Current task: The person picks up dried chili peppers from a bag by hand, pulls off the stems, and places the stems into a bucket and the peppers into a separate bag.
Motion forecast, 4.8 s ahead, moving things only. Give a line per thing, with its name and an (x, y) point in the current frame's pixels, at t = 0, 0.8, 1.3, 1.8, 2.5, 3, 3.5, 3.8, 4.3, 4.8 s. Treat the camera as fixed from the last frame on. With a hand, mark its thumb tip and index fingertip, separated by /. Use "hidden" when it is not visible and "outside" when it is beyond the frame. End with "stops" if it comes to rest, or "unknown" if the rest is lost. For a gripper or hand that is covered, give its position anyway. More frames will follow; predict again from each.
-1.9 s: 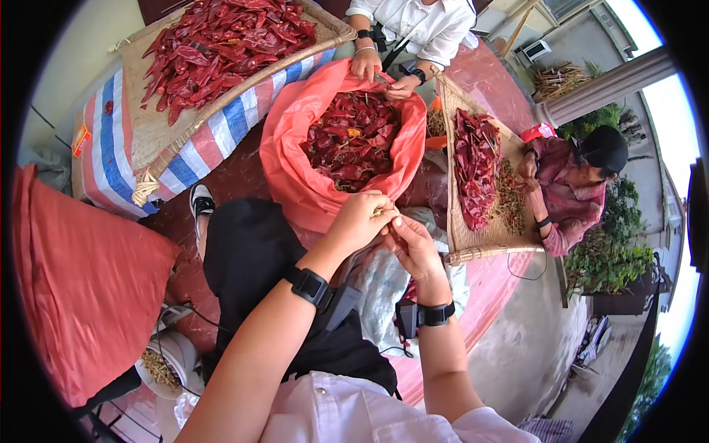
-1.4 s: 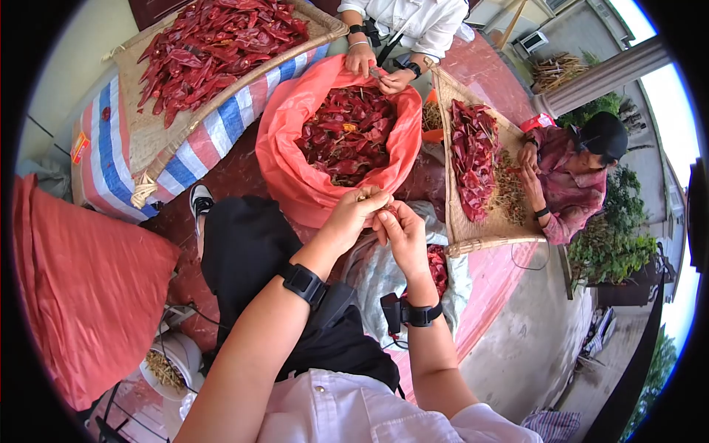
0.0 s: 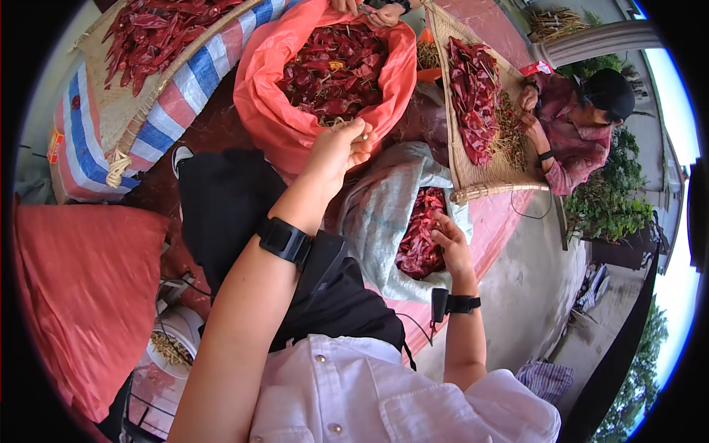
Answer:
bunch of chili stems: (341, 125) (377, 161) (386, 166) (366, 133) (275, 86) (310, 107) (343, 129) (358, 149) (370, 161) (390, 166)
dried red chili pepper: hidden hidden hidden hidden hidden (347, 90) (365, 121) (383, 157) (402, 187) (413, 212)
left hand: (357, 119)/(365, 127) (399, 172)/(398, 167) (401, 165)/(402, 162) (382, 138)/(381, 139) (301, 78)/(298, 72) (331, 87)/(329, 98) (362, 136)/(350, 140) (379, 160)/(372, 163) (392, 175)/(389, 181) (398, 188)/(392, 198)
right hand: (435, 230)/(434, 214) (396, 178)/(406, 175) (397, 179)/(401, 178) (414, 208)/(414, 200) (355, 99)/(353, 89) (359, 97)/(363, 102) (381, 153)/(384, 124) (383, 170)/(380, 143) (403, 173)/(393, 181) (415, 184)/(391, 198)

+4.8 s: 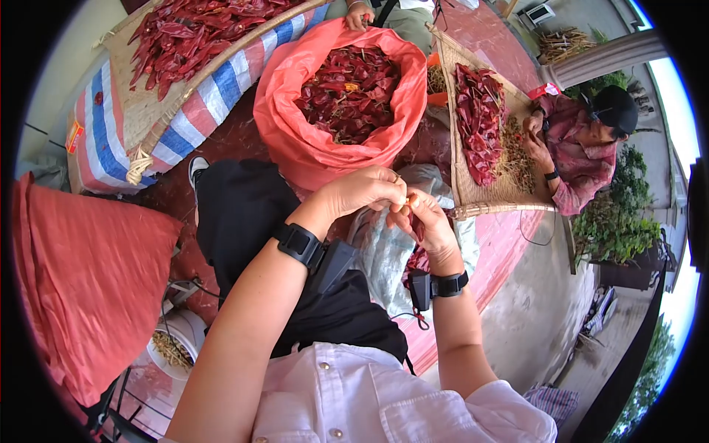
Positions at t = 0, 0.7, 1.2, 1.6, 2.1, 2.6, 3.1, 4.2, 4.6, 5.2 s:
bunch of chili stems: (397, 179) hidden hidden hidden (401, 206) (397, 197) (393, 188) (395, 191) (377, 164) (342, 145)
dried red chili pepper: (417, 223) (428, 239) hidden hidden hidden hidden hidden hidden hidden hidden
left hand: (404, 200)/(398, 209) (408, 197)/(406, 210) (410, 212)/(408, 224) (408, 215)/(403, 225) (401, 219)/(395, 224) (411, 176)/(406, 192) (412, 195)/(413, 193) (413, 199)/(413, 196) (394, 162)/(392, 164) (343, 126)/(348, 130)
right hand: (419, 197)/(397, 209) (434, 226)/(421, 231) (418, 220)/(426, 201) (418, 221)/(420, 213) (413, 223)/(414, 225) (433, 230)/(426, 231) (415, 201)/(407, 204) (419, 203)/(414, 206) (410, 224)/(408, 228) (451, 247)/(453, 252)

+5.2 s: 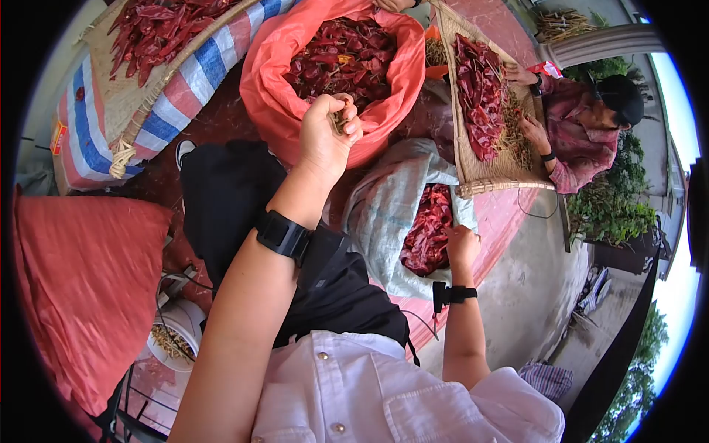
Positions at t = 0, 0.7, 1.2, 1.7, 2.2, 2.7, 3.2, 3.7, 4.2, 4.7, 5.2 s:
bunch of chili stems: (338, 121) (329, 113) (314, 107) hidden hidden hidden (343, 113) (358, 126) (370, 148) (377, 158) (380, 157)
broad dark red dried chili pepper: hidden hidden hidden hidden hidden (361, 85) (366, 81) (412, 105) (409, 138) (406, 173) (419, 193)
left hand: (339, 100)/(345, 104) (331, 95)/(333, 90) (315, 87)/(317, 82) (285, 71)/(286, 69) (273, 66)/(272, 70) (327, 81)/(327, 85) (368, 110)/(371, 110) (386, 124)/(385, 130) (385, 157)/(370, 158) (399, 174)/(396, 176) (411, 170)/(407, 184)
right hand: (453, 227)/(454, 231) (388, 219)/(386, 211) (359, 230)/(365, 215) (375, 121)/(384, 120) (338, 82)/(337, 82) (380, 96)/(384, 92) (371, 123)/(376, 118) (406, 124)/(404, 130) (384, 170)/(382, 134) (411, 180)/(411, 170) (421, 168)/(404, 183)

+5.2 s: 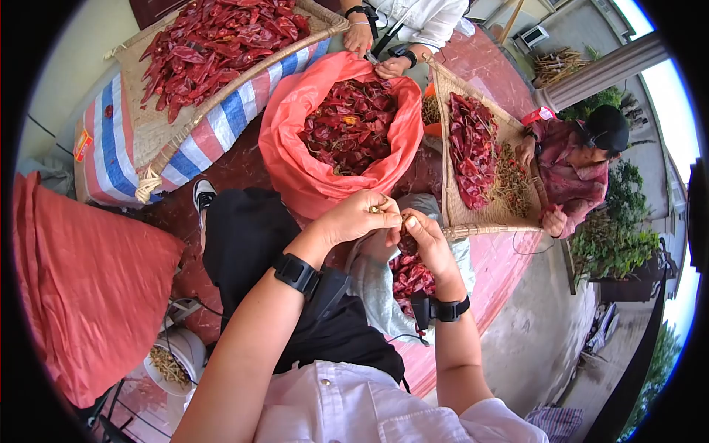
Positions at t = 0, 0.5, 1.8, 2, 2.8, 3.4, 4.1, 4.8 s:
bunch of chili stems: (376, 208) hidden (308, 139) (329, 152) hidden hidden (348, 174) (367, 188)
broad dark red dried chili pepper: (408, 238) (409, 266) hidden hidden hidden hidden hidden hidden
crinkled dried red chili pepper: hidden hidden (360, 150) (367, 140) (366, 139) (367, 176) (377, 182) (392, 200)
left hand: (401, 219)/(398, 230) (353, 154)/(362, 161) (324, 127)/(327, 124) (347, 147)/(349, 144) (351, 155)/(349, 155) (375, 178)/(373, 183) (369, 178)/(366, 182) (385, 190)/(383, 193)
right hand: (409, 217)/(396, 230) (412, 248)/(399, 255) (367, 158)/(367, 153) (377, 142)/(378, 136) (362, 152)/(361, 145) (378, 188)/(365, 140) (382, 189)/(385, 178) (403, 196)/(392, 208)

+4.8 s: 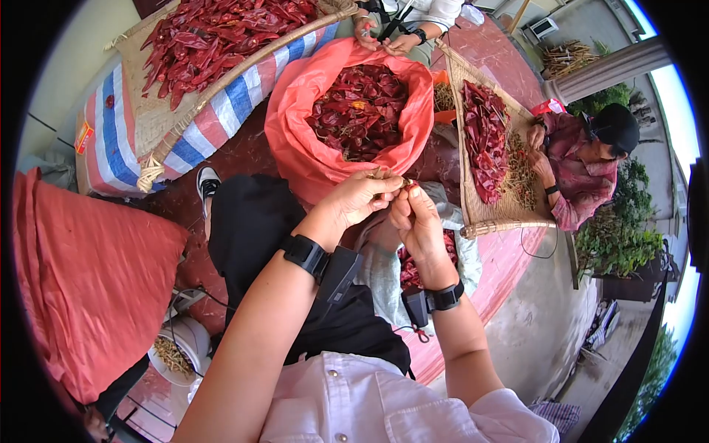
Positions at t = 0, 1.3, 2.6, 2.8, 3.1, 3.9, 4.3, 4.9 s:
bunch of chili stems: (380, 177) (339, 145) (327, 137) (333, 141) (342, 147) (366, 164) hidden hidden
slender dark red dried chili pepper: hidden hidden (374, 122) (386, 145) (388, 162) (384, 179) (398, 205) (413, 216)
left hand: (399, 180)/(397, 183) (338, 129)/(342, 124) (356, 135)/(356, 128) (358, 136)/(360, 130) (370, 139)/(373, 140) (374, 169)/(369, 169) (397, 170)/(395, 175) (404, 206)/(401, 209)
right hand: (418, 187)/(406, 199) (409, 230)/(410, 221) (380, 118)/(378, 106) (381, 127)/(377, 118) (381, 137)/(377, 136) (382, 169)/(382, 172) (410, 177)/(405, 176) (416, 210)/(416, 212)

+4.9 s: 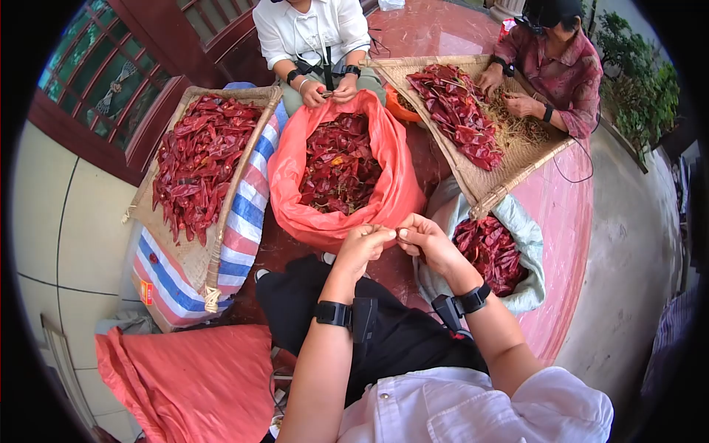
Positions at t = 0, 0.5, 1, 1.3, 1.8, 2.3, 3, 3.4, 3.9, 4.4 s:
slender dark red dried chili pepper: (402, 236) (400, 241) (403, 250) (452, 257) (415, 243) hidden hidden hidden hidden hidden
left hand: (391, 232)/(390, 236) (391, 234)/(389, 241) (396, 250)/(391, 254) (376, 233)/(375, 238) (396, 240)/(401, 245) (395, 237)/(401, 240) (384, 246)/(385, 247) (385, 238)/(387, 238) (393, 238)/(392, 236) (390, 237)/(385, 236)
right hand: (402, 230)/(403, 231) (403, 235)/(402, 235) (404, 249)/(402, 250) (452, 255)/(451, 258) (419, 238)/(417, 240) (407, 233)/(403, 234) (359, 285)/(357, 290) (397, 231)/(397, 239) (408, 235)/(402, 235) (376, 275)/(370, 276)

